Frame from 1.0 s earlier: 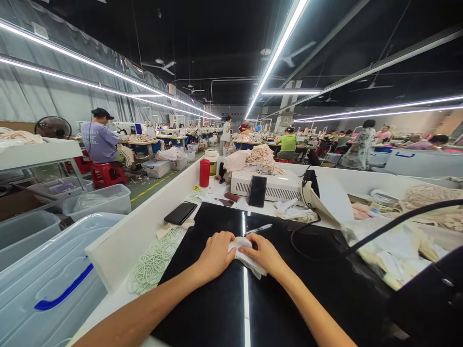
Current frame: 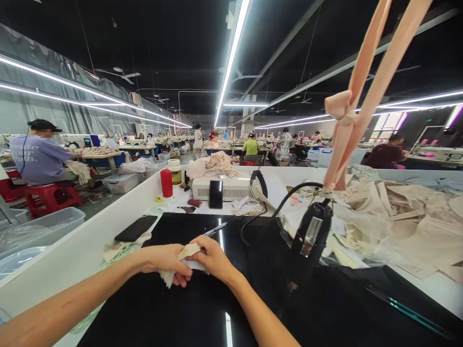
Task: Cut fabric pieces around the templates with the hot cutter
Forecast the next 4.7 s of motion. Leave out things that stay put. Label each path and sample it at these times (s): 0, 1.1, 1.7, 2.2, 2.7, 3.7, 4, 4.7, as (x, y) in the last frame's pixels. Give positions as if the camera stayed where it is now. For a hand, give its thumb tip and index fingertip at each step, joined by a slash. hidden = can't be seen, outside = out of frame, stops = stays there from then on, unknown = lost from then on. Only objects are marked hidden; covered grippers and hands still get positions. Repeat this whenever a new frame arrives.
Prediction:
stack of white and cream fabric pieces: (185, 262) (181, 283) (182, 274) (183, 271) (181, 274) (176, 290) (177, 291) (172, 308)
white rubber band: hidden hidden hidden hidden (132, 270) (161, 302) (162, 305) (156, 325)
left hand: (192, 281)/(189, 274) (173, 310)/(178, 304) (127, 265)/(126, 258) (129, 253)/(128, 250) (150, 247)/(149, 251) (174, 310)/(173, 314) (174, 311)/(179, 315) (169, 333)/(174, 339)
right hand: (184, 253)/(186, 250) (180, 275)/(177, 281) (184, 268)/(180, 268) (183, 267)/(180, 267) (180, 269)/(178, 271) (176, 284)/(175, 288) (174, 290)/(175, 289) (169, 296)/(173, 296)

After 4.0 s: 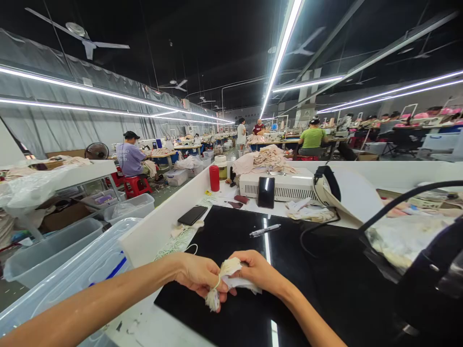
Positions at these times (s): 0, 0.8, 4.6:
stack of white and cream fabric pieces: (230, 276) (227, 289) outside
white rubber band: (218, 283) (213, 298) outside
left hand: (230, 292)/(232, 298) (226, 309)/(230, 317) (274, 336)/(271, 309)
right hand: (227, 274)/(227, 273) (225, 277)/(226, 279) outside/(260, 336)

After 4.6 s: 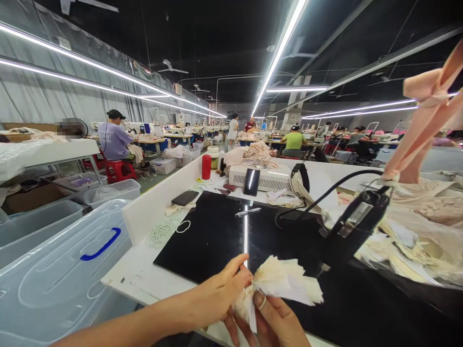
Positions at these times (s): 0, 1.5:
stack of white and cream fabric pieces: (273, 287) (261, 283)
left hand: (251, 270)/(249, 263) (247, 295)/(245, 293)
right hand: (252, 293)/(240, 278) (251, 296)/(240, 289)

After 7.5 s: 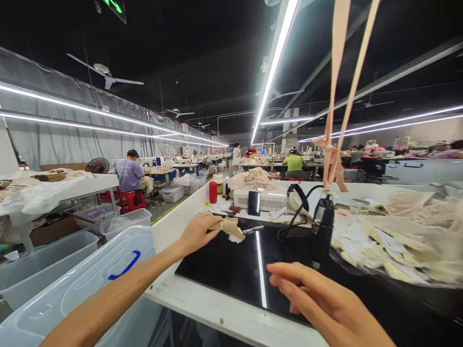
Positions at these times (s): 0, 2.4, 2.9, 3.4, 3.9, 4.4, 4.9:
beige fabric bundle with cardboard template: (232, 229) hidden hidden hidden (262, 244) (243, 245) (244, 248)
white rubber band: hidden hidden hidden hidden (258, 238) (244, 238) (246, 245)
left hand: (218, 230)/(224, 222) (262, 233)/(262, 227) (246, 235)/(245, 229) (248, 271)/(257, 272) (268, 250)/(275, 258) (253, 241)/(256, 243) (254, 253)/(256, 254)

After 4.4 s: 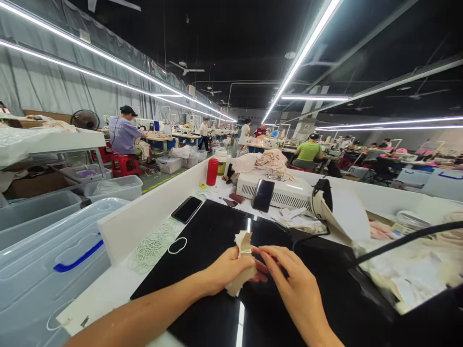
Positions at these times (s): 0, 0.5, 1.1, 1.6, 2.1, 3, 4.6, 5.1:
beige fabric bundle with cardboard template: (242, 262) (244, 269) (244, 273) (246, 280) (248, 282) (239, 268) (251, 253) (246, 268)
white rubber band: (177, 246) (177, 246) (177, 246) (177, 246) (177, 246) (177, 246) (177, 246) (188, 252)
white rubber band: (245, 252) (248, 265) (250, 269) (253, 271) (257, 276) (260, 262) (178, 223) hidden
left hand: (261, 263)/(262, 261) (258, 282)/(260, 282) (257, 286)/(261, 283) (264, 288)/(257, 269) (268, 293)/(265, 274) (251, 256)/(255, 268) (258, 265)/(260, 267) unknown
right hand: (266, 258)/(260, 251) (264, 272)/(255, 263) (258, 271)/(255, 272) (259, 268)/(258, 283) (268, 262)/(267, 274) (265, 260)/(264, 278) (181, 223)/(185, 228) (190, 241)/(192, 247)

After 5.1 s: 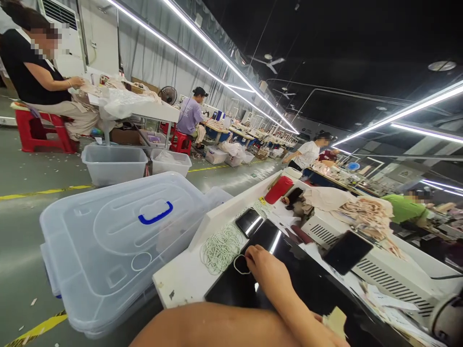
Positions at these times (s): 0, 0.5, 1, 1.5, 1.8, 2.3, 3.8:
beige fabric bundle with cardboard template: (327, 340) outside (312, 328) (314, 342) outside outside outside
right hand: (247, 254)/(248, 262) (299, 274)/(287, 268) outside/(351, 341) outside/(337, 341) outside outside outside

